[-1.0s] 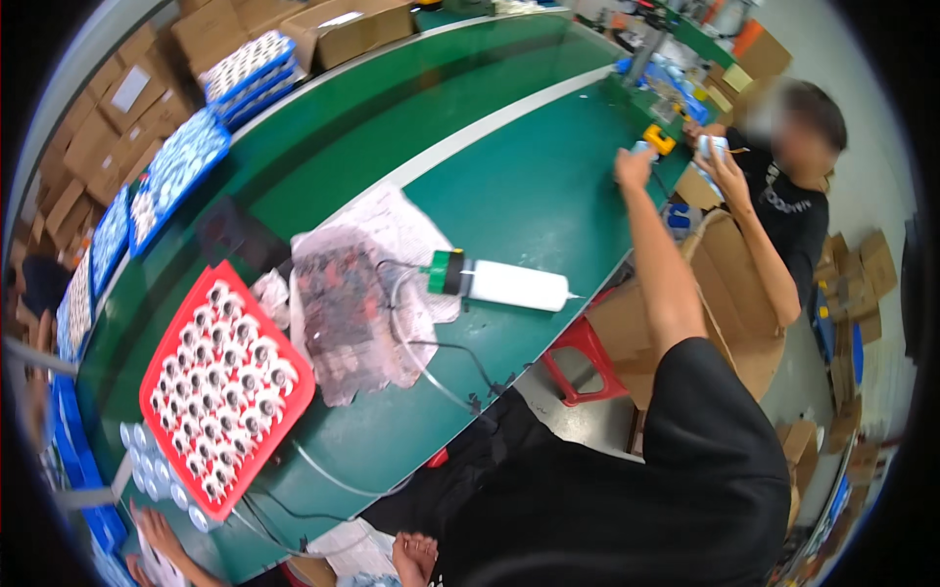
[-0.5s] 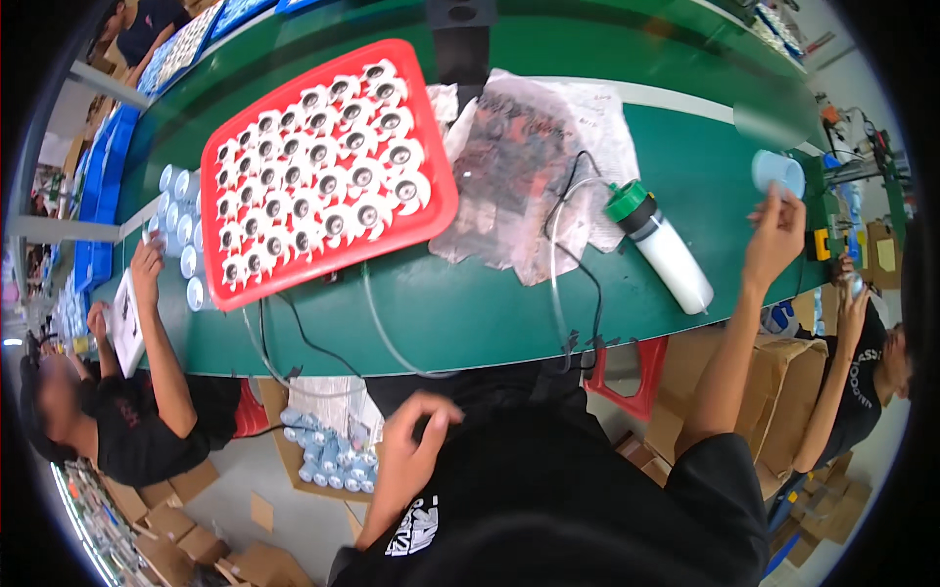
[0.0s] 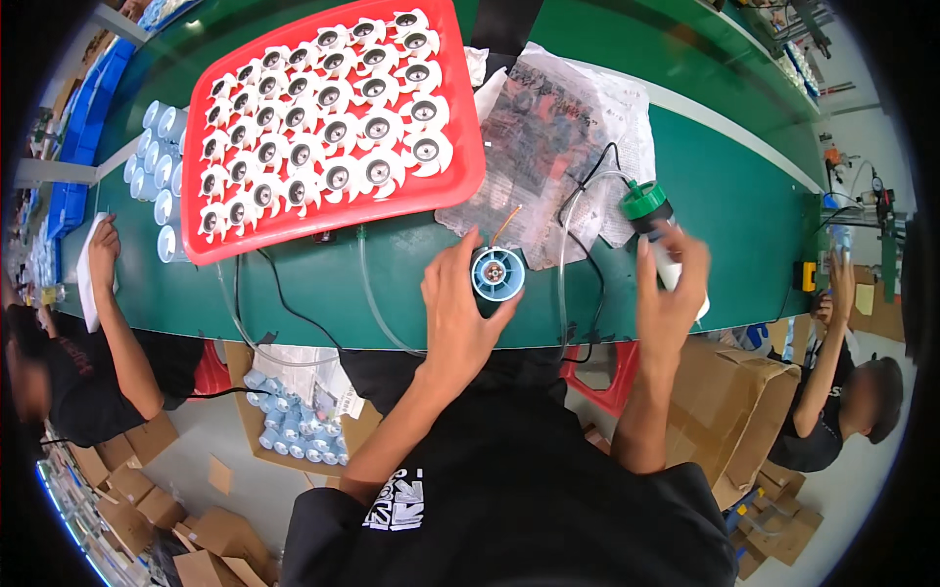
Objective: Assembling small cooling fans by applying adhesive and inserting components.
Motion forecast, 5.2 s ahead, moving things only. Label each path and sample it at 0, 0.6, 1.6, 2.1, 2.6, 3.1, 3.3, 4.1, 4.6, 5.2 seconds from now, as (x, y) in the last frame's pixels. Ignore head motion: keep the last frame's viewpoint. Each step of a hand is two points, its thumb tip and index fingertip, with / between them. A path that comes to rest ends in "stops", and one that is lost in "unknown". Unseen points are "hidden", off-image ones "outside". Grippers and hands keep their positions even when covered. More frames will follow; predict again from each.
light blue fan housing with motor: (496, 274) (507, 273) (516, 270) (518, 269) (518, 268) (522, 267) (521, 266) (520, 266) (505, 272) (513, 271)
white glue dispenser with green cap: (665, 249) (718, 194) (621, 223) (625, 220) (628, 223) (632, 236) (634, 234) (639, 225) (686, 199) (632, 216)
left hand: (510, 293)/(478, 238) (523, 289)/(494, 240) (523, 290)/(500, 242) (523, 293)/(502, 241) (524, 291)/(500, 241) (524, 288)/(504, 241) (526, 288)/(504, 240) (526, 287)/(505, 241) (523, 288)/(495, 245) unknown
right hand: (627, 248)/(659, 228) (818, 223)/(757, 100) (780, 261)/(656, 147) (781, 256)/(655, 169) (778, 271)/(658, 162) (776, 299)/(660, 190) unknown

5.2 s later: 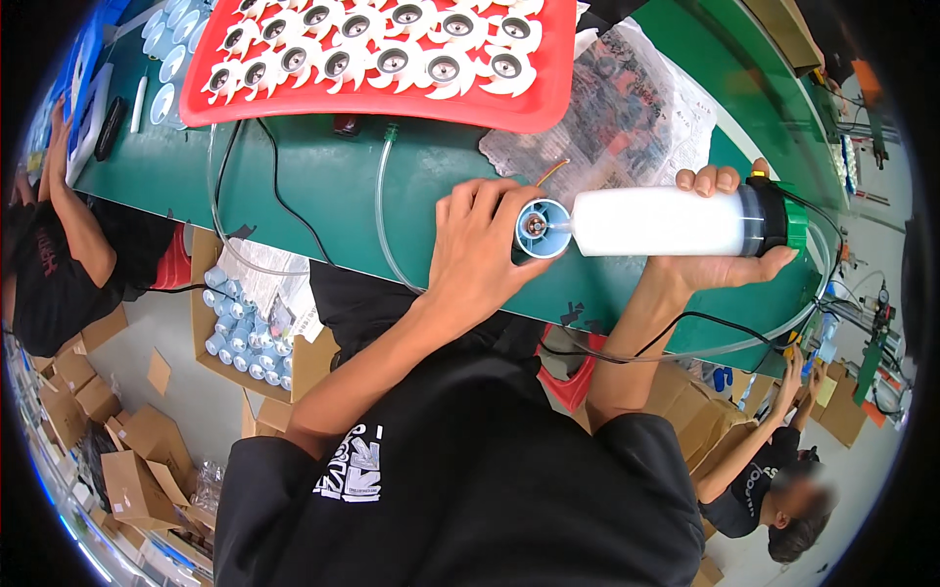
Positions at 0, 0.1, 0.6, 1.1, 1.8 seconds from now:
white glue dispenser with green cap: (686, 222) (686, 224) (683, 226) (752, 298) (714, 239)
right hand: (793, 277)/(758, 161) (792, 283)/(755, 162) (791, 277)/(762, 161) (769, 260)/(768, 240) (553, 129)/(528, 103)

